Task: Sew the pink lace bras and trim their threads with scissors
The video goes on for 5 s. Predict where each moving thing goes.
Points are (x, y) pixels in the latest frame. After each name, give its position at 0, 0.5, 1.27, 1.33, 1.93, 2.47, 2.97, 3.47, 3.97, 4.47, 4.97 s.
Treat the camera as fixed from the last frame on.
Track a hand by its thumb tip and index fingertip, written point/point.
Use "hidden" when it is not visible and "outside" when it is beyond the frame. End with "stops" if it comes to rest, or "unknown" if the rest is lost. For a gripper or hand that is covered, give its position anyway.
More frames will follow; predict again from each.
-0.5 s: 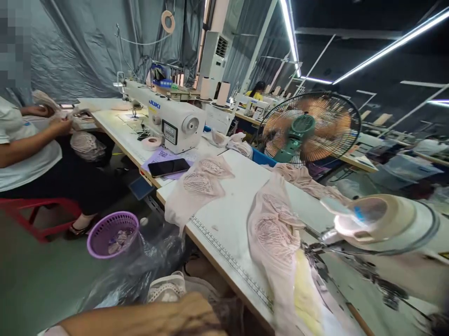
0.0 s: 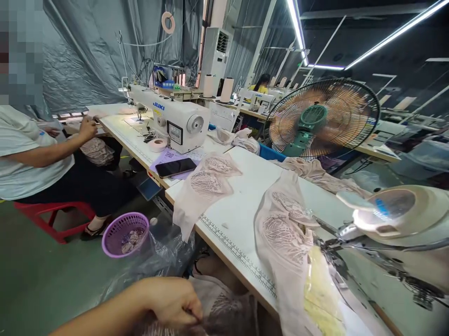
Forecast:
pink lace bra: (214, 308) outside outside outside outside outside outside outside outside outside outside
left hand: (196, 327)/outside outside outside outside outside outside outside outside outside outside (224, 331)/outside

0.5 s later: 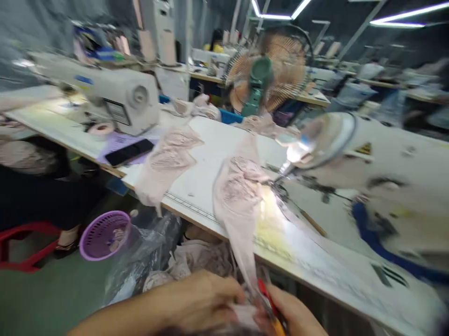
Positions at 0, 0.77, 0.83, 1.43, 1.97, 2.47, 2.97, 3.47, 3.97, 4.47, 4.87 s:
scissors with orange and red handles: hidden (250, 271) (249, 269) (243, 273) (254, 289) (250, 303) (246, 316) (244, 312) (267, 335) outside outside
pink lace bra: (232, 313) (257, 312) (255, 312) (250, 312) (233, 310) (225, 290) (224, 292) (225, 295) (230, 316) (228, 306) (235, 299)
left hand: (227, 319)/(238, 318) (235, 286)/(230, 289) (235, 283)/(229, 290) (246, 291)/(235, 289) (244, 289)/(236, 297) (242, 274)/(225, 282) (244, 276)/(226, 284) (241, 279)/(226, 284) (255, 318)/(248, 333) (202, 279)/(207, 289) (209, 272)/(204, 279)

